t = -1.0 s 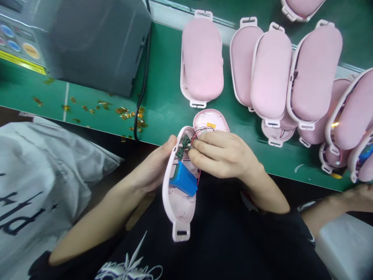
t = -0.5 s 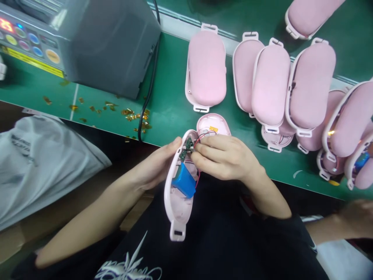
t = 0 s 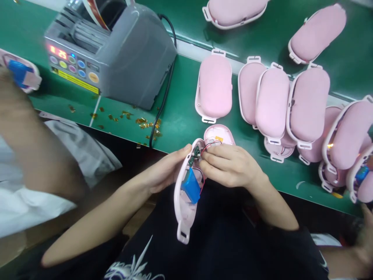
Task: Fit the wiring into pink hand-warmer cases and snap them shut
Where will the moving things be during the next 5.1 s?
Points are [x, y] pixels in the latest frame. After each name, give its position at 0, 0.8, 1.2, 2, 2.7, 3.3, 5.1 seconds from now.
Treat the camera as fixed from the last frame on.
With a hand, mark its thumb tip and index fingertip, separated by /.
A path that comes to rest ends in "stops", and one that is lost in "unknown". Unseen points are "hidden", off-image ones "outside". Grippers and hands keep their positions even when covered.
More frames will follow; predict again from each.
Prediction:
pink case base with circuit board and battery: hidden [205, 177] [211, 177] [205, 179] [206, 178] [217, 201] [253, 187]
pink padded case lid: [219, 138] [217, 150] [226, 160] [227, 170] [225, 173] [218, 209] [243, 183]
right hand: [201, 162]/[202, 165] [221, 161]/[231, 140] [231, 172]/[226, 157] [229, 181]/[216, 163] [221, 191]/[214, 169] [214, 195]/[207, 181] [231, 169]/[231, 158]

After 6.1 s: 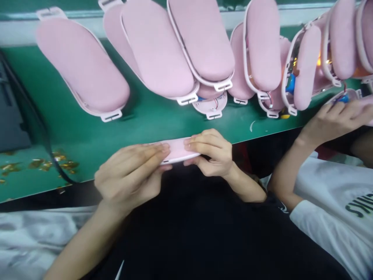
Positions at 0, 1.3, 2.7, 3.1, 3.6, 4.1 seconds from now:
pink case base with circuit board and battery: [172, 156] outside hidden hidden hidden hidden
pink case base with circuit board and battery: outside outside [148, 155] [141, 183] stops
pink padded case lid: outside outside [66, 167] [150, 152] [140, 142] [140, 142]
left hand: [168, 162]/[174, 155] [121, 145]/[97, 117] [141, 163]/[148, 142] [113, 184]/[141, 160] unknown
right hand: [183, 161]/[185, 153] [233, 13]/outside [80, 182]/[21, 123] [153, 138]/[146, 134] [134, 165]/[135, 164] [114, 168]/[125, 164]

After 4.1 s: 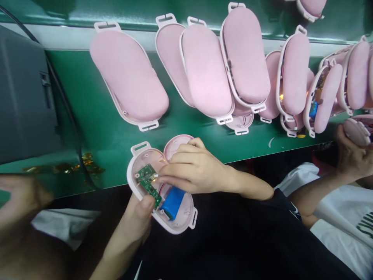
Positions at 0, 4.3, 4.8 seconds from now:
right hand: [157, 179]/[160, 173] [171, 187]/[171, 189] [173, 201]/[177, 200]

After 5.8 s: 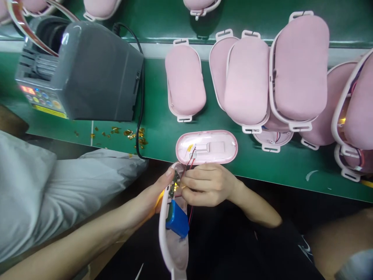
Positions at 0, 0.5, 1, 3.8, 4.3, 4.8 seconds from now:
pink case base with circuit board and battery: [175, 222] [180, 224] [177, 190] [149, 176] [198, 153] [195, 170]
pink padded case lid: [207, 148] [207, 148] [187, 155] [148, 183] [199, 153] [196, 164]
left hand: [176, 167]/[196, 173] [178, 175]/[186, 167] [175, 205]/[156, 157] unknown
right hand: [180, 185]/[188, 193] [182, 177]/[186, 184] [196, 159]/[194, 141] [204, 194]/[199, 166] [215, 167]/[213, 149] [220, 171]/[215, 162]

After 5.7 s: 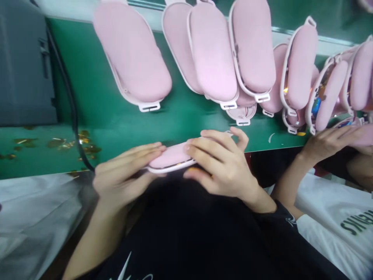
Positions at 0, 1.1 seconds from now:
pink case base with circuit board and battery: [173, 161] [181, 152]
pink padded case lid: [173, 154] [182, 147]
right hand: [185, 165]/[177, 154] [201, 156]/[197, 146]

